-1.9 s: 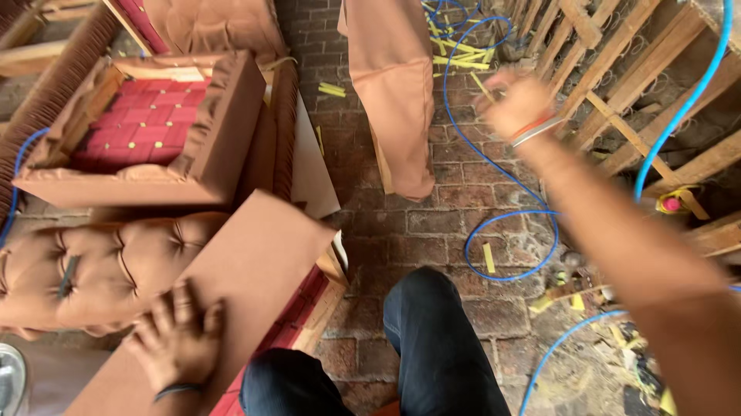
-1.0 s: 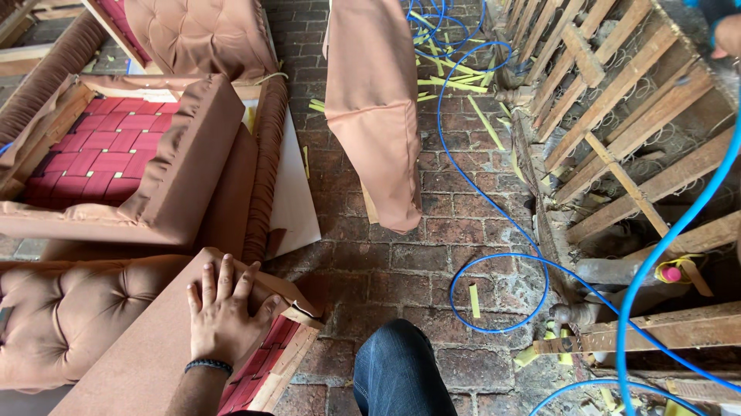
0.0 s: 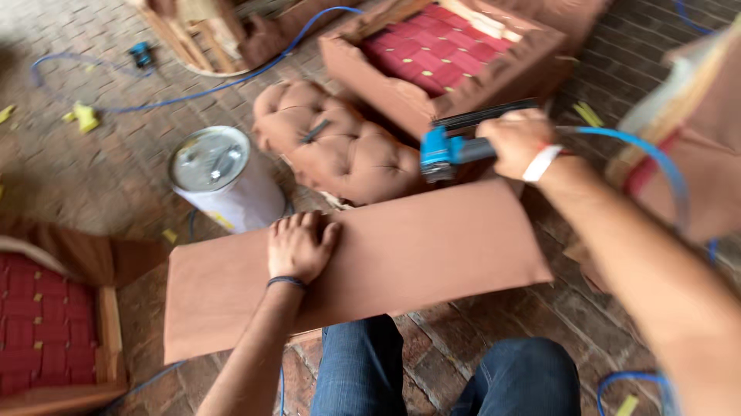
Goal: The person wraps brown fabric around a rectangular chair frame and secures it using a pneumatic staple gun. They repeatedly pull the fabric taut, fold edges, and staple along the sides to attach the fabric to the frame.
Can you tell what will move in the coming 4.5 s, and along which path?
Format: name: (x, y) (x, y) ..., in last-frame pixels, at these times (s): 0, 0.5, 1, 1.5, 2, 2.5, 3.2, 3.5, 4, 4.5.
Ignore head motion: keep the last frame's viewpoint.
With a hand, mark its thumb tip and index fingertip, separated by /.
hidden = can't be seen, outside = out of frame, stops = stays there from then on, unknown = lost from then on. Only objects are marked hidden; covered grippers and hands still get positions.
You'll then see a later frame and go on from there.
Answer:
chair frame covered in brown fabric: (353, 266) (343, 253) (359, 255) (288, 284) (276, 286) (280, 281) (276, 272) (277, 275) (276, 273) (280, 288)
blue pneumatic staple gun: (465, 146) (354, 150) (368, 136) (368, 136) (368, 136) (368, 136) (361, 133) (330, 152) (334, 149) (344, 155)
left hand: (334, 226)/(314, 218) (328, 213)/(310, 207) (180, 264)/(188, 269) (66, 357)/(98, 323) (293, 313)/(263, 270) (411, 272)/(410, 220) (408, 276)/(412, 224) (407, 277)/(414, 224) (403, 269)/(409, 221) (433, 263)/(425, 230)
right hand: (503, 158)/(489, 139) (364, 165)/(352, 143) (494, 221)/(512, 202) (441, 248)/(448, 209) (438, 229)/(440, 211) (438, 272)/(446, 224) (385, 162)/(372, 130) (368, 164)/(342, 143) (374, 156)/(366, 131) (462, 250)/(459, 234)

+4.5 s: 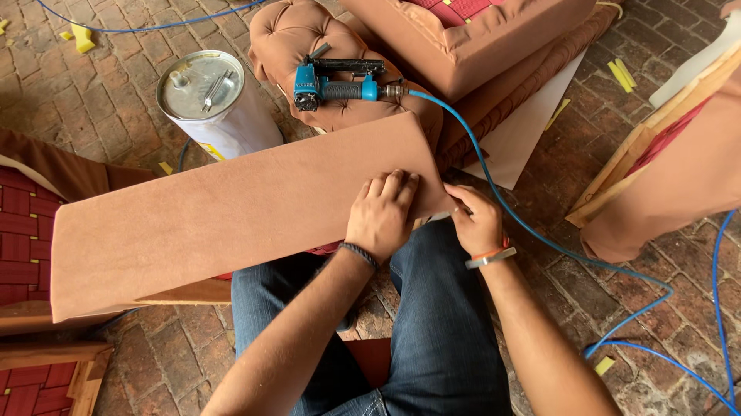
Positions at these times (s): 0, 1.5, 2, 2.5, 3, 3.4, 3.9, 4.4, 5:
blue pneumatic staple gun: (333, 84) (333, 84) (333, 84) (333, 84) (325, 80) (481, 113) (456, 248) (467, 255) (334, 54)
left hand: (417, 210)/(413, 174) (403, 134)/(403, 139) (442, 202)/(447, 160) (451, 215)/(449, 167) (445, 206)/(446, 163) (439, 202)/(449, 161) (428, 207)/(447, 156) (413, 211)/(446, 155) (289, 158)/(268, 137)
right hand: (451, 202)/(449, 184) (440, 228)/(452, 233) (455, 231)/(461, 232) (464, 193)/(464, 178) (347, 102)/(334, 74) (468, 150)/(478, 132) (452, 258)/(462, 235) (464, 260)/(479, 235) (351, 94)/(331, 47)

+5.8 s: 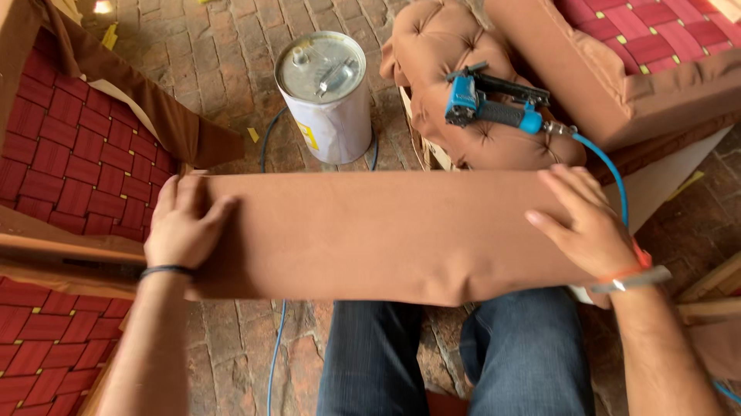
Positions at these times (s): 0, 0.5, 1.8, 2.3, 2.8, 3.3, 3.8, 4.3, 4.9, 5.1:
chair frame covered in brown fabric: (394, 237) (444, 223) (523, 255) (519, 248) (512, 236) (509, 245) (529, 240) (516, 237) (517, 240) (541, 242)
left hand: (237, 201)/(209, 177) (212, 226)/(222, 221) (351, 257)/(341, 228) (338, 237)/(340, 233) (345, 225)/(352, 234) (343, 266)/(345, 275) (337, 248)/(343, 263) (334, 243)/(351, 258) (358, 255)/(344, 245) (358, 258)/(341, 253)
right hand: (539, 217)/(551, 179) (676, 228)/(630, 210) (358, 274)/(355, 203) (365, 268)/(354, 242) (357, 249)/(368, 238) (366, 275)/(368, 274) (469, 180)/(490, 174) (343, 220)/(340, 180) (367, 270)/(361, 209) (437, 179)/(453, 130)

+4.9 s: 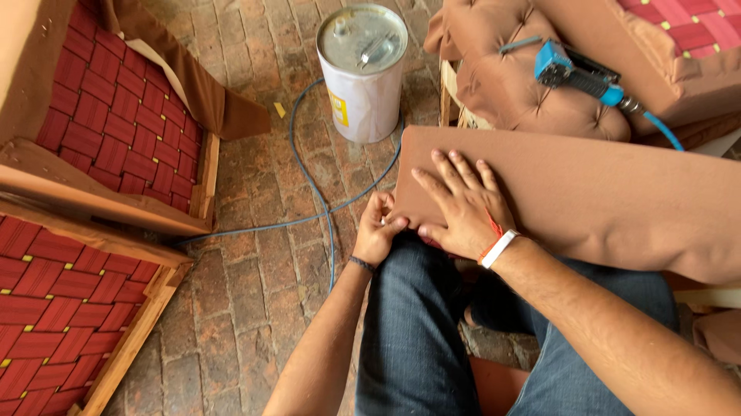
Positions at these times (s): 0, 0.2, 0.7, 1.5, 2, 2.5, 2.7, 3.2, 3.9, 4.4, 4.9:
chair frame covered in brown fabric: (579, 202) (595, 209) (581, 200) (584, 200) (579, 203) (595, 209) (599, 225) (606, 221) (592, 237) (559, 222) (490, 168)
blue pneumatic staple gun: (577, 75) (577, 75) (563, 71) (444, 286) (438, 274) (540, 286) (651, 187) (526, 80) (536, 80) stops
left hand: (407, 219)/(393, 210) (405, 223)/(388, 218) (404, 224)/(387, 220) (407, 213)/(393, 210) (404, 206)/(391, 211) (401, 216)/(393, 216) (390, 226)/(388, 206) (545, 196)/(529, 147) (558, 183)/(524, 154) (457, 153)/(441, 143) (418, 10)/outside
right hand: (423, 229)/(423, 168) (495, 144)/(516, 96) (553, 106)/(574, 71) (445, 310)/(439, 260) (443, 294)/(440, 252) (561, 314)/(537, 246) (681, 219)/(636, 156) (521, 107)/(506, 68) outside outside (585, 171)/(559, 131)

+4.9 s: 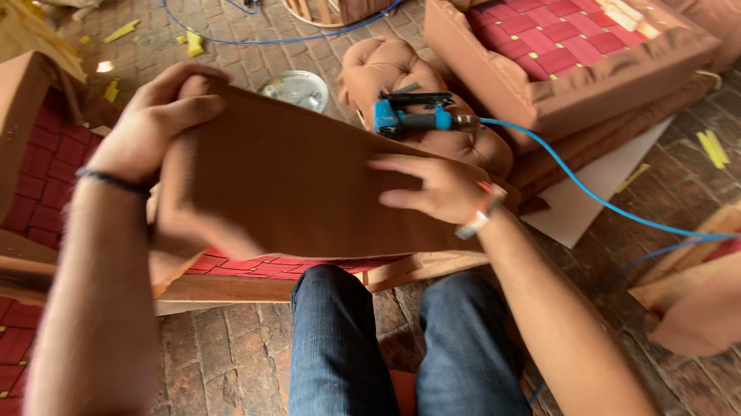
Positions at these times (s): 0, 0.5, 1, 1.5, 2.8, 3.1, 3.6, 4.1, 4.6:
chair frame covered in brown fabric: (318, 202) (215, 227) (348, 225) (366, 271) (343, 278) (337, 254) (359, 219) (364, 218) (366, 218)
left hand: (210, 101)/(223, 79) outside/(3, 168) (164, 163)/(195, 138) (270, 177)/(256, 199) (507, 385)/(505, 295) (515, 346)/(511, 263) (519, 295)/(513, 244) (514, 281)/(510, 273) (515, 277)/(505, 283)
right hand: (401, 194)/(389, 164) (412, 204)/(406, 202) (565, 243)/(538, 226) (553, 321)/(531, 302) (557, 282)/(544, 245) (528, 264)/(495, 234) (520, 254)/(510, 221) (521, 298)/(514, 255) (534, 274)/(520, 257)

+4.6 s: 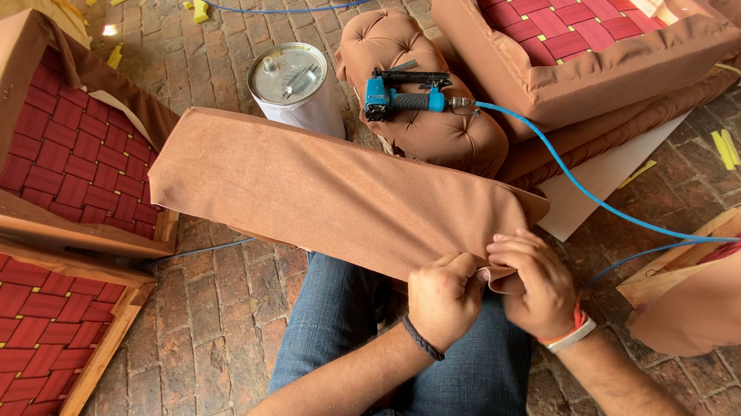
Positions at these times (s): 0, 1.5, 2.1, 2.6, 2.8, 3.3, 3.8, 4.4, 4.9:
chair frame covered in brown fabric: (342, 199) (350, 205) (454, 192) (549, 204) (578, 206) (513, 197) (369, 186) (484, 192) (509, 218)
left hand: (486, 269)/(476, 274) (169, 162)/(144, 149) (305, 82)/(304, 58) (473, 167)/(482, 159) (394, 175)/(394, 166) (288, 153)/(315, 143) (340, 199)/(321, 55) (324, 152)/(317, 164) (312, 216)/(327, 214)
right hand: (508, 267)/(494, 248) (411, 271)/(396, 191) (584, 276)/(623, 215) (574, 199)/(557, 170) (609, 210)/(608, 190) (651, 188)/(623, 158) (560, 207)/(534, 178) outside/(737, 166) outside

